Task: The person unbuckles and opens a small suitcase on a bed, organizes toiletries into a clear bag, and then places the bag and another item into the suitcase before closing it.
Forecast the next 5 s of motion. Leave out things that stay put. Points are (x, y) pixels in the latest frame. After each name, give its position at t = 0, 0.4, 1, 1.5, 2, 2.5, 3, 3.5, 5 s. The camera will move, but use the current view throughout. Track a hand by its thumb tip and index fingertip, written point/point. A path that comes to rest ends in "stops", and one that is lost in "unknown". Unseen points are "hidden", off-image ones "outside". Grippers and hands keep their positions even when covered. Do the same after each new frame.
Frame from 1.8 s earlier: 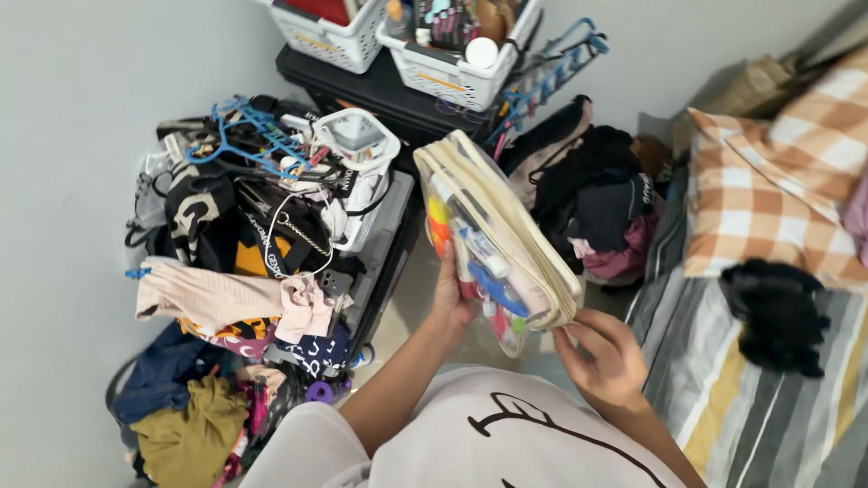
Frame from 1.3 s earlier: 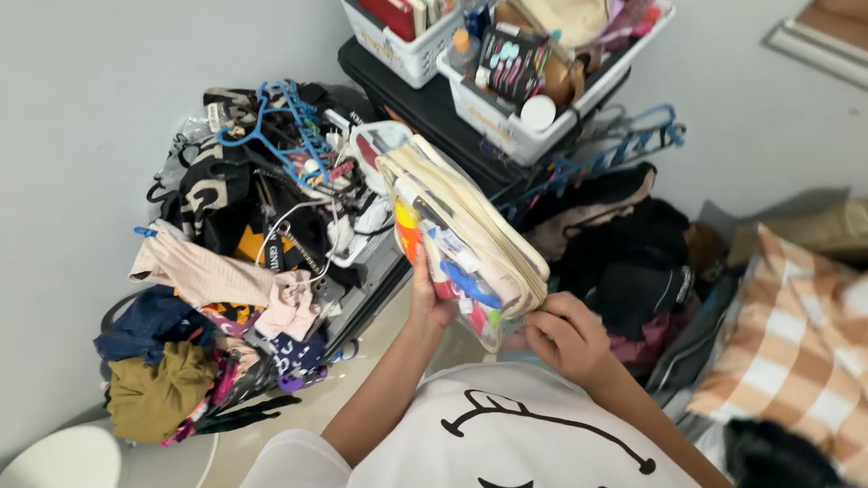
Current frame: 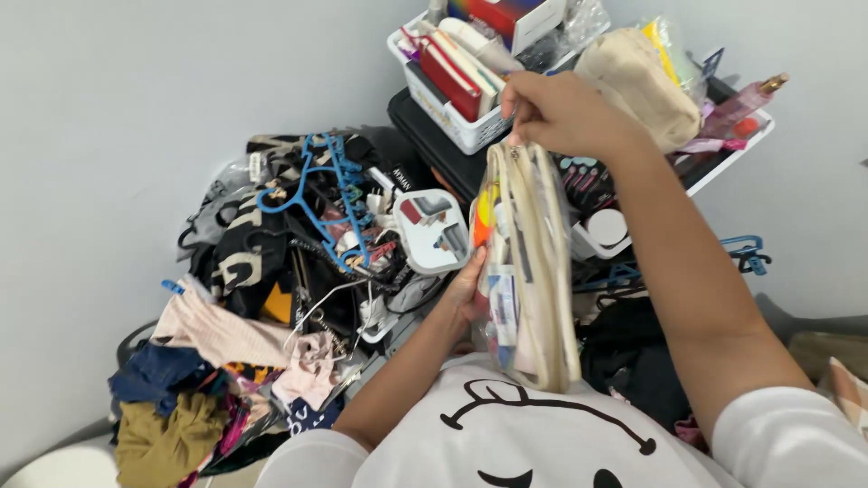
clear toiletry pouch with cream trim: (526, 264) (562, 237) (603, 227) (611, 221) (560, 222) (571, 226) (588, 233) (583, 236) (603, 241)
small white bottle with silver cap: hidden hidden (621, 204) (634, 171) (582, 166) (596, 183) (712, 155) (719, 133) (719, 133)
pale pink lotion bottle: hidden hidden (631, 276) (634, 232) (581, 232) (589, 234) (598, 236) (601, 237) (721, 144)
lime green tube: hidden hidden (575, 173) (573, 191) (568, 194) (563, 197) (558, 200) (564, 201) (583, 201)
orange bottle with yellow cap: (483, 220) (519, 192) (549, 187) (523, 192) (497, 197) (517, 203) (544, 210) (549, 211) (565, 213)
left hand: (483, 248)/(510, 245) (514, 228)/(538, 228) (559, 221)/(507, 204) (555, 204)/(594, 150) (528, 213)/(547, 160) (538, 229)/(552, 165) (533, 234)/(547, 171) (539, 236)/(553, 174) (552, 240)/(571, 175)
right hand: (513, 134)/(510, 112) (547, 111)/(553, 84) (653, 182)/(633, 145) (650, 172)/(636, 167) (593, 181)/(592, 170) (566, 242)/(552, 224) (678, 172)/(696, 158) (603, 238)/(601, 224) (703, 159)/(734, 123)

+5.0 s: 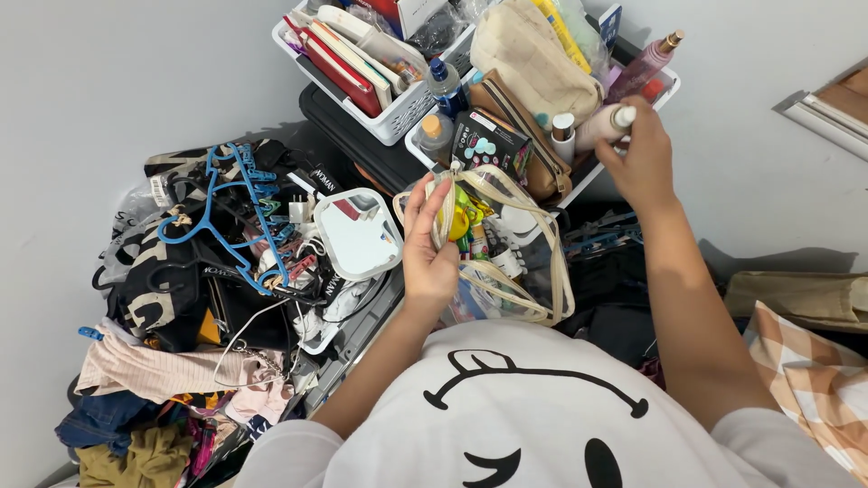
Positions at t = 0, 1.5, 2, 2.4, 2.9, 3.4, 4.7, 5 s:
clear toiletry pouch with cream trim: (494, 247) (493, 219) (490, 229) (464, 235) (468, 238) (507, 236) (509, 239) (519, 240)
small dark bottle with white label: (503, 255) hidden (635, 152) (574, 186) (714, 92) (622, 99) hidden hidden
lime green tube: (469, 207) (479, 165) (469, 177) (434, 184) (436, 184) (483, 177) (483, 179) (493, 183)
white spray bottle with green cap: (479, 244) hidden (489, 224) (457, 232) (457, 232) (497, 231) (500, 234) hidden
orange bottle with yellow cap: (453, 222) (465, 184) (452, 192) (418, 209) (423, 211) (464, 201) (466, 204) (478, 209)
left hand: (447, 250)/(450, 183) (455, 198)/(449, 133) (439, 203)/(412, 135) (407, 220)/(371, 153) (410, 225)/(381, 157) (449, 217)/(425, 140) (453, 218)/(423, 140) (473, 222)/(450, 149)
right hand: (598, 138)/(621, 99) (510, 262)/(502, 237) (628, 176)/(644, 140) (575, 197)/(584, 175) (700, 107)/(730, 90) (613, 111)/(615, 90) (608, 132)/(608, 100) (556, 228)/(550, 214)

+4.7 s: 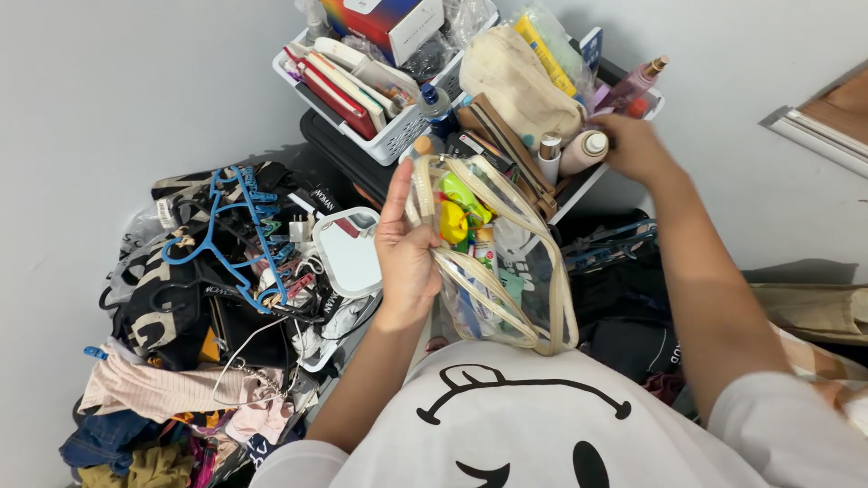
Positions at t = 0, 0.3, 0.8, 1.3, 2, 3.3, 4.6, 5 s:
clear toiletry pouch with cream trim: (494, 255) (504, 256) (478, 270) (486, 269) (512, 264) (480, 244) (471, 238) (470, 241)
lime green tube: (465, 198) (475, 201) (471, 214) (467, 225) (606, 118) (599, 130) stops
white spray bottle with green cap: (484, 249) hidden hidden hidden (500, 264) (466, 247) (463, 262) (455, 260)
orange bottle with yellow cap: (452, 221) (464, 225) (455, 239) (447, 252) (468, 241) (442, 218) (437, 206) (437, 205)
pink pack of cotton pads: hidden hidden hidden hidden (470, 206) (453, 186) hidden hidden
left hand: (439, 235)/(409, 161) (460, 238)/(435, 169) (454, 251)/(450, 191) (433, 252)/(423, 188) (454, 246)/(445, 179) (440, 278)/(432, 203) (434, 264)/(425, 191) (433, 252)/(422, 187)
right hand: (595, 148)/(593, 117) (541, 243)/(535, 229) (457, 249)/(449, 228) (478, 263)/(450, 227) (592, 125)/(598, 111) (491, 290)/(480, 280) (483, 250)/(458, 229) (472, 250)/(456, 236)

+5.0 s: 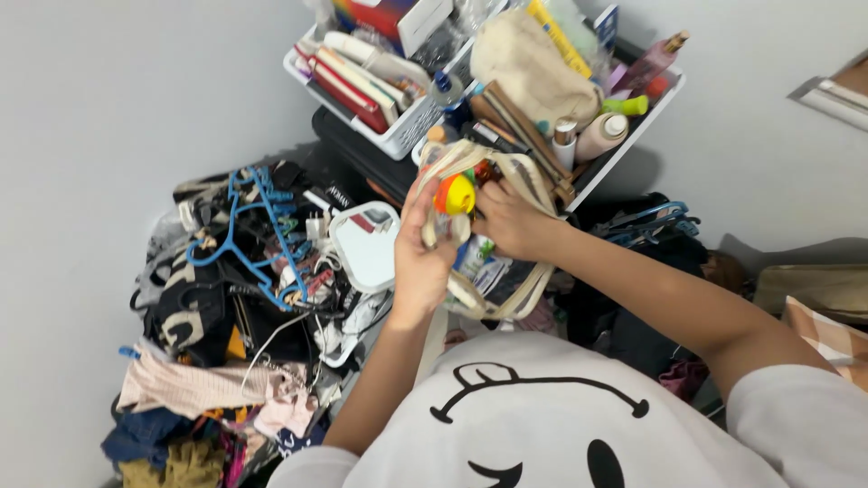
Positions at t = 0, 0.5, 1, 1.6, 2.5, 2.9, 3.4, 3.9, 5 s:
clear toiletry pouch with cream trim: (488, 230) (479, 224) (488, 224) (490, 219) (489, 227) (494, 233) (487, 230) (486, 229) (465, 229)
white spray bottle with green cap: (475, 249) (617, 76) (666, 32) (630, 83) (632, 99) stops
orange bottle with yellow cap: (454, 195) (445, 191) (449, 194) (456, 195) (452, 204) (442, 198) (542, 121) (524, 106) (525, 124)
small green sachet: hidden hidden hidden hidden (456, 180) (490, 179) (540, 176) hidden (559, 177)
small green sachet: hidden hidden hidden hidden hidden hidden (444, 216) (440, 226) (426, 228)
pink pack of cotton pads: hidden (453, 156) hidden hidden (456, 164) (456, 174) (457, 187) (453, 190) (438, 191)
left hand: (451, 243)/(439, 178) (443, 245)/(422, 173) (452, 248)/(431, 179) (462, 246)/(440, 176) (458, 258)/(434, 185) (476, 255)/(454, 190) (462, 262)/(440, 187) (460, 260)/(437, 185) (437, 262)/(413, 190)
right hand: (490, 240)/(473, 226) (654, 112)/(660, 53) (623, 61)/(638, 37) (609, 101)/(616, 76) (702, 109)/(736, 57) (459, 226)/(463, 198) (555, 153)/(573, 104) (529, 134)/(542, 91) (563, 186)/(572, 164)

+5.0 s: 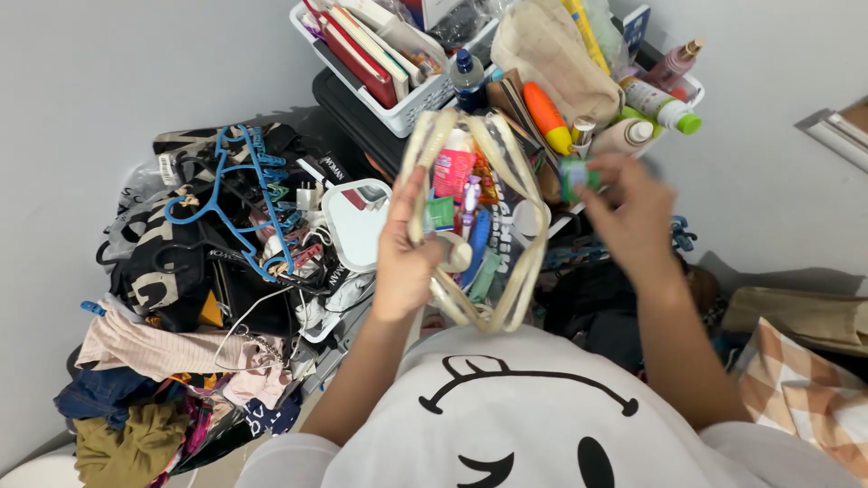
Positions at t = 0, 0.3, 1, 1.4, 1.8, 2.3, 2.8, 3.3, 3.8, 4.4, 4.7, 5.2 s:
clear toiletry pouch with cream trim: (475, 220) (466, 218) (479, 223) (483, 224) (486, 248) (480, 233) (481, 233) (485, 245) (487, 235) (475, 237) (467, 227) (473, 246)
small green sachet: (579, 178) (564, 195) (584, 172) stops
small green sachet: (439, 214) (430, 213) (440, 220) (450, 222) (527, 195) (608, 166) (602, 168) stops
purple toothbrush and blue razor bunch: (475, 228) (471, 228) (479, 235) (478, 234) (476, 233) (473, 233) (470, 237) (493, 237) (522, 238) (549, 83) (548, 86) (565, 113)
pink pack of cotton pads: (452, 176) (450, 174) (457, 184) (466, 188) (447, 200) (455, 199) (452, 204) (462, 223) (455, 212) (433, 217) (421, 210) (416, 240)
gold keratin sachet: (484, 179) (475, 172) (477, 177) (481, 177) (482, 196) (473, 184) (474, 188) (481, 189) (484, 186) (463, 198) (453, 188) (453, 191)
left hand: (442, 250)/(425, 172) (427, 247)/(416, 164) (446, 256)/(431, 174) (457, 264)/(451, 178) (463, 283)/(464, 198) (445, 264)/(438, 182) (448, 269)/(442, 187) (452, 278)/(446, 193) (448, 267)/(442, 184) (440, 266)/(428, 185) (433, 259)/(418, 179) (474, 282)/(476, 202)
right hand: (580, 187)/(592, 165) (556, 206)/(562, 200) (587, 186)/(587, 163) (497, 234)/(484, 222) (449, 248)/(449, 243) (618, 172)/(623, 167) (574, 203)/(567, 191) (474, 256)/(472, 248) (562, 243)/(549, 206) (543, 111)/(575, 78) (548, 112)/(560, 88) (434, 214)/(445, 194)

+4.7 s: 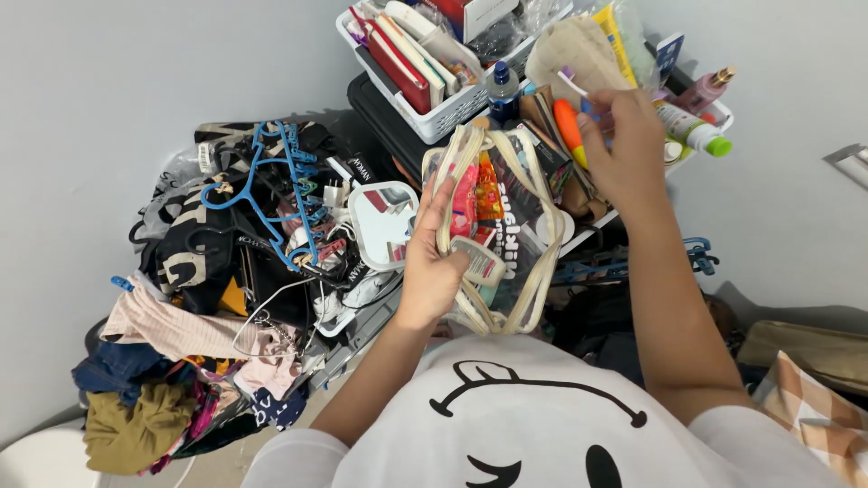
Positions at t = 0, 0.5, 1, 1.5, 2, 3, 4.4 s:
clear toiletry pouch with cream trim: (496, 228) (500, 247) (500, 230) (493, 229) (503, 223) (500, 249) (500, 243)
purple toothbrush and blue razor bunch: (585, 99) (603, 123) stops
pink pack of cotton pads: (464, 201) (456, 229) (500, 215) (707, 45) (639, 54) (647, 69) (647, 69)
gold keratin sachet: (486, 190) (485, 192) (484, 194) (484, 197) (489, 190) hidden (568, 99)
left hand: (460, 257)/(453, 179) (498, 282)/(507, 204) (474, 259)/(462, 176) (462, 259)/(452, 177) (467, 259)/(457, 173) (485, 281)/(487, 201) (485, 286)/(506, 211)
right hand: (580, 125)/(593, 103) (458, 218)/(470, 199) (503, 239)/(521, 201) outside (618, 74)/(657, 16) (479, 239)/(475, 221) (454, 285)/(438, 244)

